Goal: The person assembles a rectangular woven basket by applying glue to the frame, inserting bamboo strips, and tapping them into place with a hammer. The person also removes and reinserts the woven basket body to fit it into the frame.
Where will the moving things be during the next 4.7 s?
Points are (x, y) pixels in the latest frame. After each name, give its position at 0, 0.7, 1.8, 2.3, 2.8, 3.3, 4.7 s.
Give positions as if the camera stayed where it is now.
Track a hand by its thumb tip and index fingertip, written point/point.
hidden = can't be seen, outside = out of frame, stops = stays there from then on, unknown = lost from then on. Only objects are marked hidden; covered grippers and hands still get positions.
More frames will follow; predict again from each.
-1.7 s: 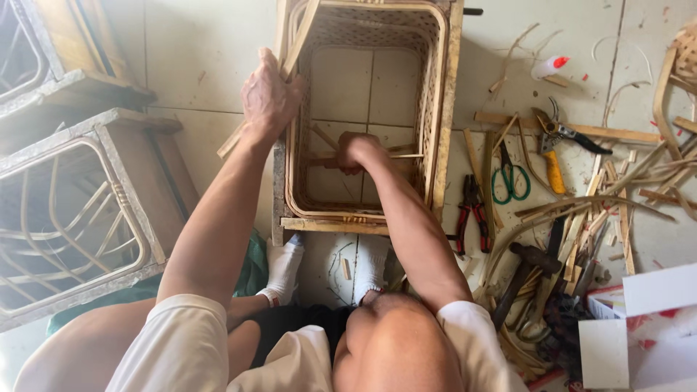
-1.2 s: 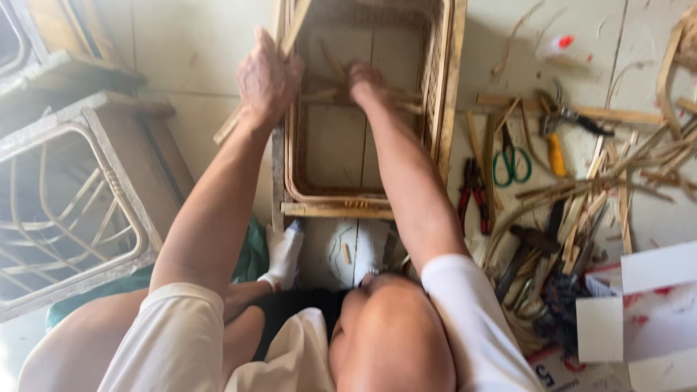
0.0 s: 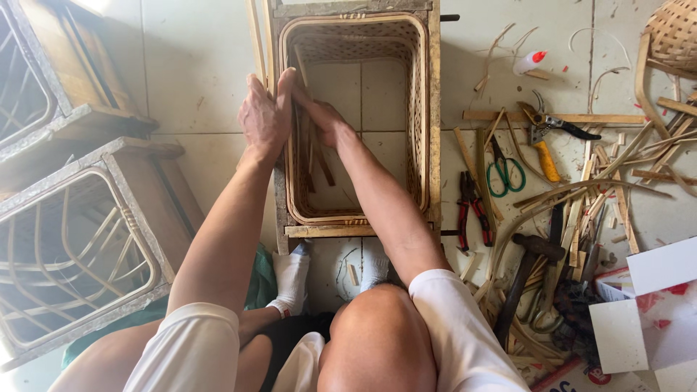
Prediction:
bunch of bamboo strips: (262, 57) (258, 40) outside hidden hidden hidden hidden
bunch of bamboo strips: (311, 131) (339, 97) hidden hidden hidden hidden hidden
dark metal socket wrench: hidden hidden hidden (441, 294) (441, 294) (445, 294) (427, 255)
left hand: (290, 70)/(264, 85) (274, 40)/(251, 61) outside (284, 98)/(273, 85) (295, 134)/(281, 108) (292, 137)/(264, 101) (294, 262)/(282, 233)
right hand: (294, 82)/(287, 101) (331, 60)/(330, 91) outside (478, 255)/(488, 235) (514, 279)/(512, 270) (446, 300)/(458, 292) (444, 256)/(440, 260)

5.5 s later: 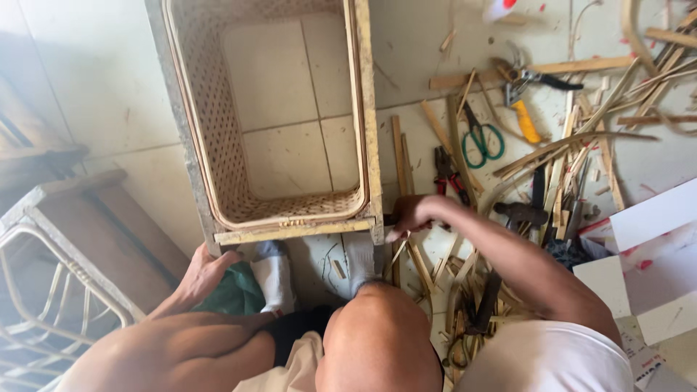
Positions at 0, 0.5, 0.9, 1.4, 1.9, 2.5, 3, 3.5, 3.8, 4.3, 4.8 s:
wooden mold frame: (278, 114) (278, 114) (278, 114) (278, 114) (278, 114) (278, 114) (272, 101) (279, 96) (275, 93) (276, 102) (256, 113)
dark metal socket wrench: (393, 219) (393, 226) (397, 214) hidden hidden outside hidden hidden hidden hidden outside
left hand: (238, 254)/(239, 238) (239, 256)/(244, 236) (240, 259)/(248, 238) (244, 261)/(248, 233) (135, 67)/(126, 57) outside outside outside outside outside outside
right hand: (393, 224)/(408, 231) (393, 242)/(409, 242) (390, 239)/(406, 241) (391, 232)/(394, 213) (441, 185)/(446, 182) outside outside outside outside outside outside

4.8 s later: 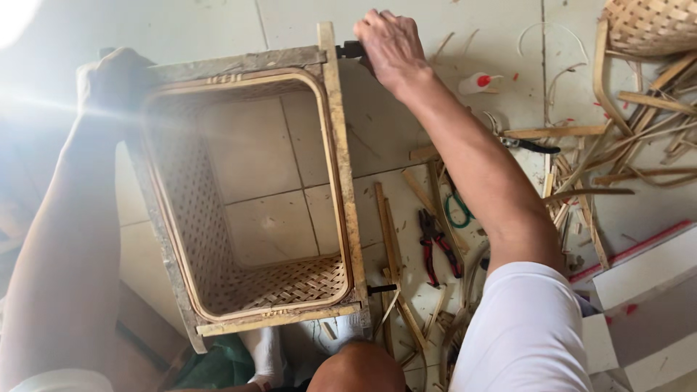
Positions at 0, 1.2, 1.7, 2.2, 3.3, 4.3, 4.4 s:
wooden mold frame: (248, 192) (262, 187) (256, 188) (252, 164) (266, 189) (265, 183) (259, 178)
dark metal socket wrench: (355, 50) (392, 106) stops
left hand: (166, 78)/(161, 81) (163, 82)/(157, 66) (154, 82)/(154, 61) (161, 91)/(152, 91) (232, 312)/(228, 301) (234, 311)/(226, 295) (234, 306)/(224, 294)
right hand: (386, 41)/(372, 36) (358, 30)/(342, 31) (367, 33)/(341, 22) (393, 191)/(382, 161) (386, 278)/(393, 282) (382, 271)/(384, 275) (392, 270)/(389, 274)

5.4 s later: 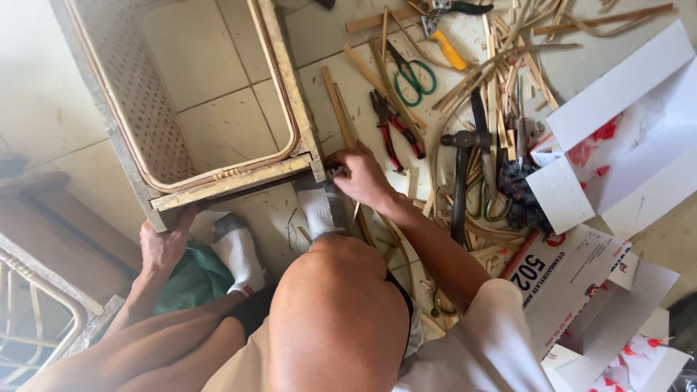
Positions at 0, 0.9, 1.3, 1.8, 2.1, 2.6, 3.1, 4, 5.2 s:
wooden mold frame: (191, 89) (218, 80) (229, 70) (229, 69) (216, 57) (214, 55) (214, 55) (187, 59) (213, 52)
left hand: (191, 210)/(182, 202) (197, 203)/(184, 190) (196, 200)/(189, 189) (191, 192)/(175, 175) (191, 194)/(178, 178) (194, 197)/(186, 179) (193, 189)/(185, 176) (205, 214)/(200, 203) outside
right hand: (345, 171)/(340, 153) (319, 149)/(331, 124) (327, 154)/(336, 140) (333, 142)/(337, 132) (328, 138)/(333, 120) (324, 145)/(331, 120) (330, 143)/(353, 113) outside outside

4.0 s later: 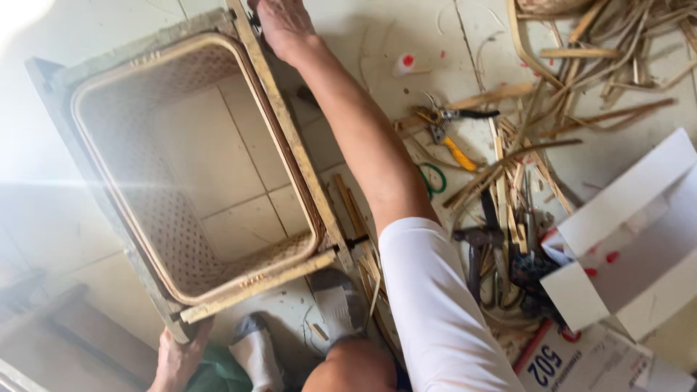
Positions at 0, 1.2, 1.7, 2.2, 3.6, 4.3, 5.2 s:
rectangular woven basket body: (198, 169) (198, 169) (198, 169) (219, 161) (197, 142) (195, 134) (92, 226)
wooden mold frame: (196, 169) (226, 169) (235, 167) stops
left hand: (210, 319)/(204, 306) outside/(57, 64) unknown
right hand: (271, 10)/(266, 7) outside (262, 77)/(276, 22) (306, 172)/(302, 120) (291, 255)/(268, 220) (256, 302)/(170, 327) (106, 139)/(142, 93)

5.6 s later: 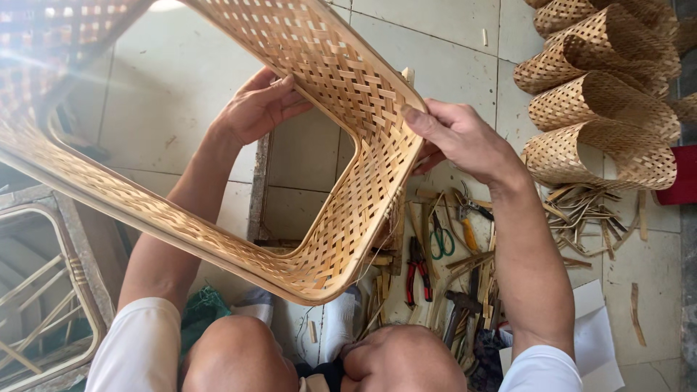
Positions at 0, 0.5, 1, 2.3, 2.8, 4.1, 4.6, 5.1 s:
rectangular woven basket body: (223, 136) (392, 25) (423, 20) (476, 67) hidden hidden hidden hidden
wooden mold frame: (321, 174) (321, 174) (321, 174) (321, 174) (315, 150) (311, 145) (332, 162) (308, 190)
left hand: (285, 76)/(298, 66) (237, 33)/(257, 34) (319, 36)/(323, 20) (199, 110)/(203, 114) (246, 16)/(240, 10) (313, 57)/(292, 39) (239, 242)/(220, 195) (256, 262)/(242, 250)
right hand: (414, 117)/(402, 129) (463, 85)/(459, 78) (462, 86)/(479, 65) (502, 90)/(495, 93) (387, 120)/(407, 114) (372, 114)/(387, 106) (388, 275)/(400, 250) (362, 262)/(378, 265)

